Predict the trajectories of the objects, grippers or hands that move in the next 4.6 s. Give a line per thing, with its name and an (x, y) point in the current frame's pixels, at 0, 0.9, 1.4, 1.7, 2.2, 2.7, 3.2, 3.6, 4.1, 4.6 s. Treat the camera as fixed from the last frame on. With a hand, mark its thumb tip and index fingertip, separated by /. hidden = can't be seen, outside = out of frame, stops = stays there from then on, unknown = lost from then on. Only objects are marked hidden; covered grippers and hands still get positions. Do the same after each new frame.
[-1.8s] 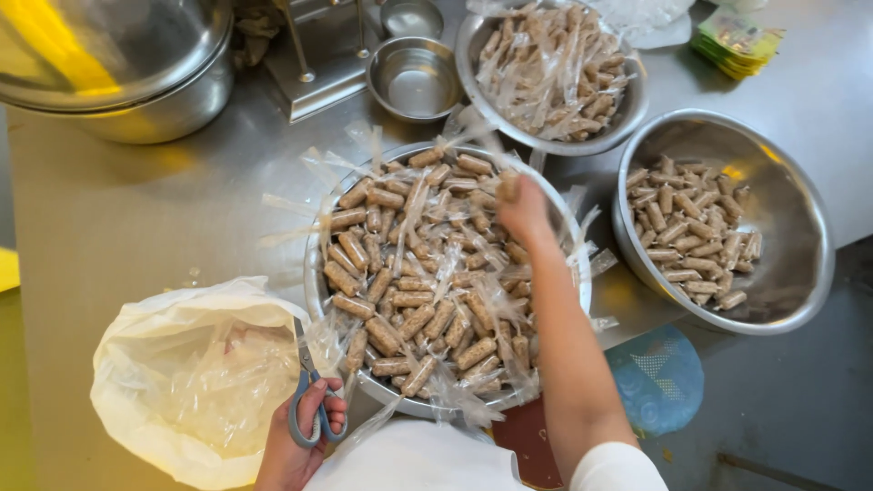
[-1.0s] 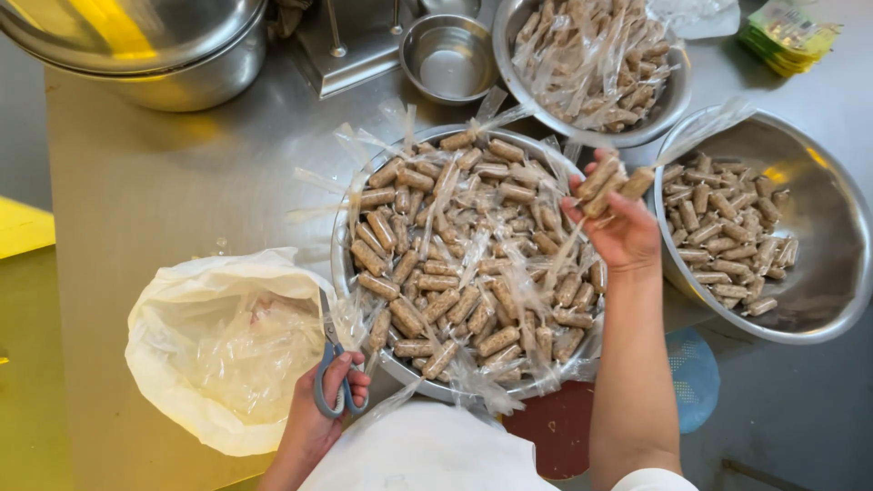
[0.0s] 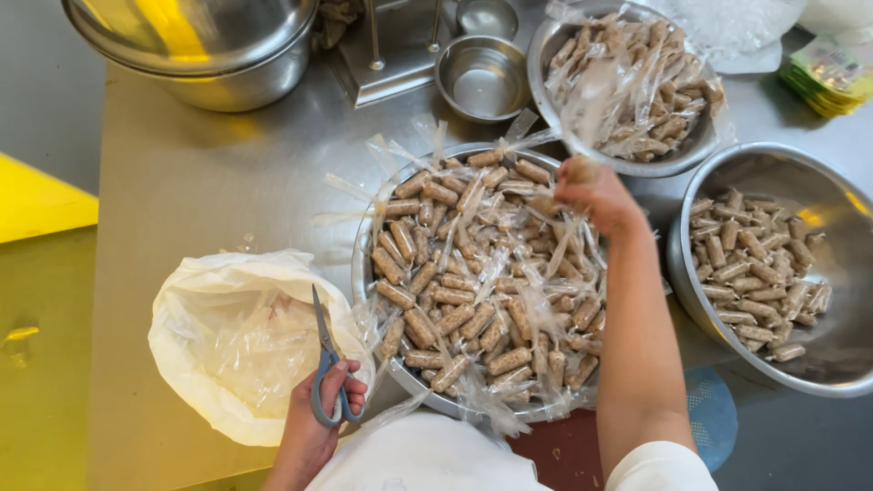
grey-handled scissors: (329, 357) (338, 352) (307, 377) (274, 401) (232, 429) (254, 452) (253, 448) (253, 448) (263, 442) (253, 445)
bunch of plastic-wrapped sausages: (573, 180) (542, 206) (588, 222) (524, 259) (352, 339) (334, 349) (325, 354) (320, 364) (322, 369) (321, 373)
left hand: (343, 365)/(359, 369) (354, 358)/(368, 362) (328, 385)/(340, 392) (295, 413)/(305, 416) (253, 448)/(259, 435) outside/(251, 477) (250, 489)/(245, 483) (254, 489)/(251, 490) (257, 484)/(260, 479) (246, 487)/(250, 481)
right hand: (553, 198)/(558, 180) (530, 214)/(548, 211) (584, 219)/(588, 205) (542, 264)/(526, 219) (327, 362)/(334, 315) (333, 372)/(328, 326) (348, 354)/(317, 324) (347, 359)/(308, 334) (347, 364)/(310, 340) (344, 367)/(306, 344)

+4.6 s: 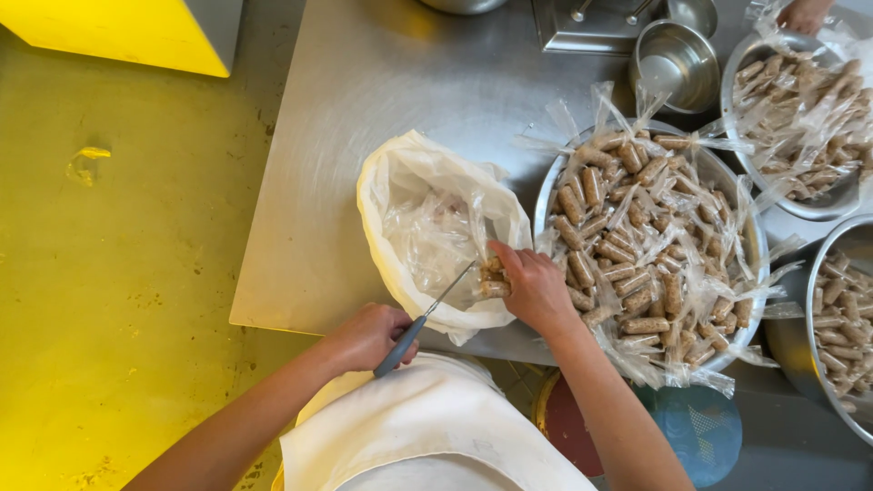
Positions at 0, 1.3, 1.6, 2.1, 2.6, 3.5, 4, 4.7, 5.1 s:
grey-handled scissors: (423, 318) (408, 305) (476, 326) (475, 317) (468, 312) (458, 308) (458, 310) (451, 305) (426, 296)
bunch of plastic-wrapped sausages: (492, 278) (504, 263) (543, 205) (545, 213) (544, 214) (525, 239) (523, 242) (519, 249) (667, 282)
left hand: (415, 349)/(412, 347) (416, 338)/(417, 344) (479, 354)/(480, 372) (483, 340)/(480, 356) (477, 338)/(474, 352) (469, 333)/(468, 347) (466, 334)/(466, 349) (459, 328)/(460, 344) (437, 308)/(440, 324)
right hand: (510, 280)/(492, 248) (508, 290)/(487, 234) (532, 206)/(529, 188) (540, 211)/(534, 194) (538, 213)/(539, 195) (515, 234)/(519, 221) (512, 236)/(521, 229) (500, 242)/(525, 235) (692, 280)/(682, 271)

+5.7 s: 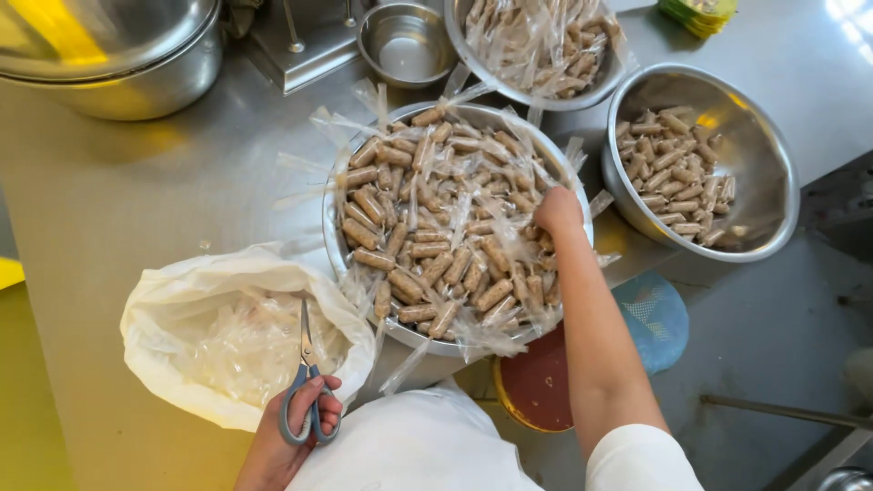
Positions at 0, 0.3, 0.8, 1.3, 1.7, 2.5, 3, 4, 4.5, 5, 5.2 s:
grey-handled scissors: (307, 370) (330, 355) (341, 350) (337, 357) (340, 351) (349, 355) (325, 369) (279, 414) (267, 428) (268, 436) (262, 436)
bunch of plastic-wrapped sausages: hidden hidden hidden (562, 194) (580, 166) (639, 209) (499, 250) (337, 312) (330, 321) (328, 326) (328, 337)
left hand: (319, 376)/(337, 384) (343, 358)/(360, 363) (356, 354)/(371, 359) (356, 360)/(370, 366) (359, 359)/(372, 364) (368, 360)/(380, 363) (348, 373)/(357, 380) (290, 448)/(274, 443) (280, 462)/(273, 469) (274, 473)/(271, 473) (272, 472)/(268, 478)
right hand: (547, 209)/(549, 208) (547, 198)/(540, 195) (556, 226)/(563, 220) (551, 210)/(567, 187) (562, 187)/(575, 168) (596, 222)/(616, 204) (488, 266)/(505, 237) (336, 349)/(328, 322) (333, 359)/(334, 334) (330, 362)/(334, 337) (331, 368)/(336, 341)

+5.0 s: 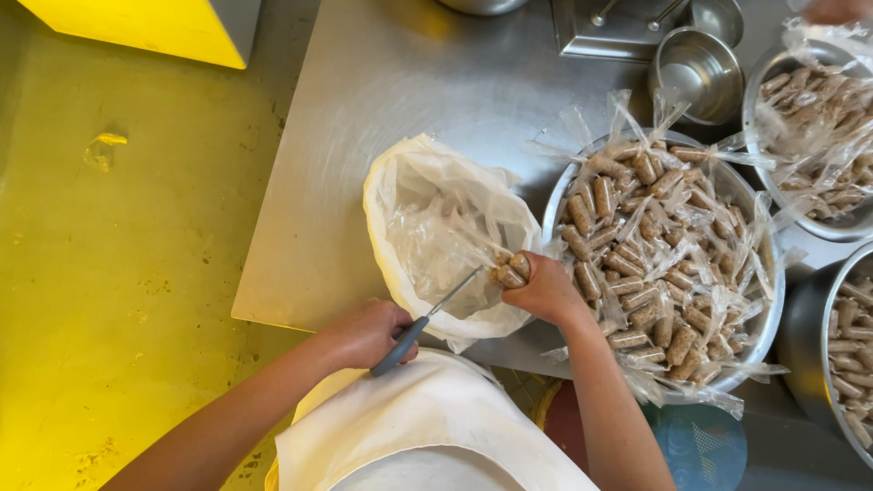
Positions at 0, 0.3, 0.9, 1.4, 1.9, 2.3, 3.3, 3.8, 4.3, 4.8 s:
grey-handled scissors: (424, 321) (422, 318) (429, 323) (467, 325) (479, 320) (485, 320) (472, 317) (472, 320) (447, 303) (453, 283)
bunch of plastic-wrapped sausages: (511, 270) (503, 278) (495, 287) (551, 218) (552, 221) (551, 224) (537, 247) (540, 246) (626, 278) hidden
left hand: (418, 352)/(408, 349) (415, 350)/(407, 351) (420, 354)/(417, 351) (467, 354)/(471, 372) (488, 344)/(483, 362) (493, 344)/(488, 362) (481, 338)/(478, 357) (481, 343)/(482, 362) (458, 318)/(460, 336) (460, 300)/(467, 314)
right hand: (497, 299)/(506, 281) (493, 304)/(503, 285) (490, 315)/(498, 295) (556, 221)/(540, 200) (553, 221)/(549, 197) (553, 225)/(543, 203) (541, 241)/(538, 229) (547, 240)/(541, 229) (650, 284)/(643, 261) (668, 340)/(690, 342)

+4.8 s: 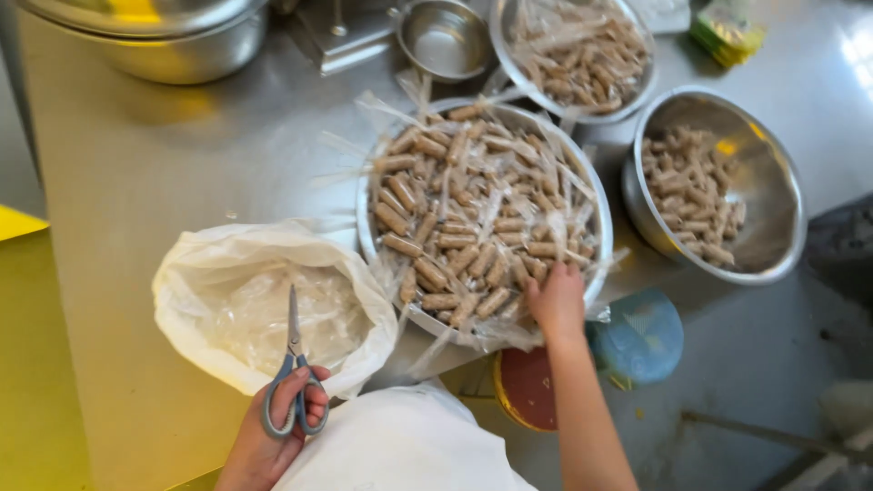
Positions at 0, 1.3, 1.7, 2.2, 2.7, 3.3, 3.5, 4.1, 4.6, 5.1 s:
grey-handled scissors: (293, 359) (375, 327) (373, 327) (373, 320) (377, 318) (368, 321) (358, 325) (303, 350) (307, 394) (304, 400)
bunch of plastic-wrapped sausages: hidden (561, 286) (557, 228) (611, 199) (539, 225) (587, 191) (582, 181) (562, 207) (429, 250) (359, 306)
left hand: (307, 371)/(326, 377) (392, 334)/(404, 341) (387, 331)/(400, 338) (387, 327)/(399, 335) (391, 325)/(403, 334) (384, 324)/(397, 334) (375, 333)/(387, 341) (321, 374)/(320, 373) (315, 427)/(311, 426) (313, 435)/(300, 430)
right hand: (532, 280)/(551, 272) (566, 297)/(566, 280) (551, 232)/(549, 206) (588, 204)/(605, 181) (550, 242)/(536, 223) (574, 212)/(578, 173) (564, 194)/(573, 170) (564, 240)/(549, 206) (415, 277)/(416, 250) (364, 338)/(354, 301)

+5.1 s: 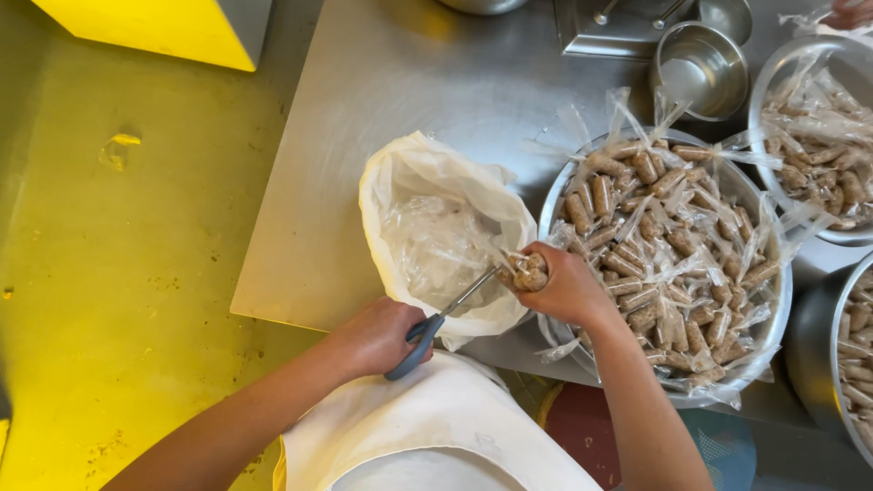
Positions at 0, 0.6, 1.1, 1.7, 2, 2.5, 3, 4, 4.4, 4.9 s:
grey-handled scissors: (436, 319) (428, 320) (425, 324) (425, 318) (420, 318) (415, 315) (451, 311) (479, 327) (473, 326) (466, 323)
bunch of plastic-wrapped sausages: (525, 270) (511, 268) (498, 266) (487, 271) (487, 272) (482, 279) (555, 216) (563, 216) (554, 224) (539, 235)
left hand: (434, 352)/(418, 341) (422, 352)/(416, 344) (413, 357)/(413, 350) (417, 349)/(422, 347) (412, 349)/(414, 348) (409, 347)/(408, 348) (444, 345)/(462, 363) (481, 361)/(483, 374) (479, 355)/(481, 374) (469, 355)/(474, 370)
right hand: (516, 299)/(520, 263) (502, 298)/(501, 265) (493, 297)/(493, 261) (485, 300)/(481, 268) (490, 295)/(486, 267) (497, 294)/(488, 276) (550, 221)/(547, 207) (569, 210)/(563, 196) (569, 219)/(555, 205) (549, 229)/(542, 214)

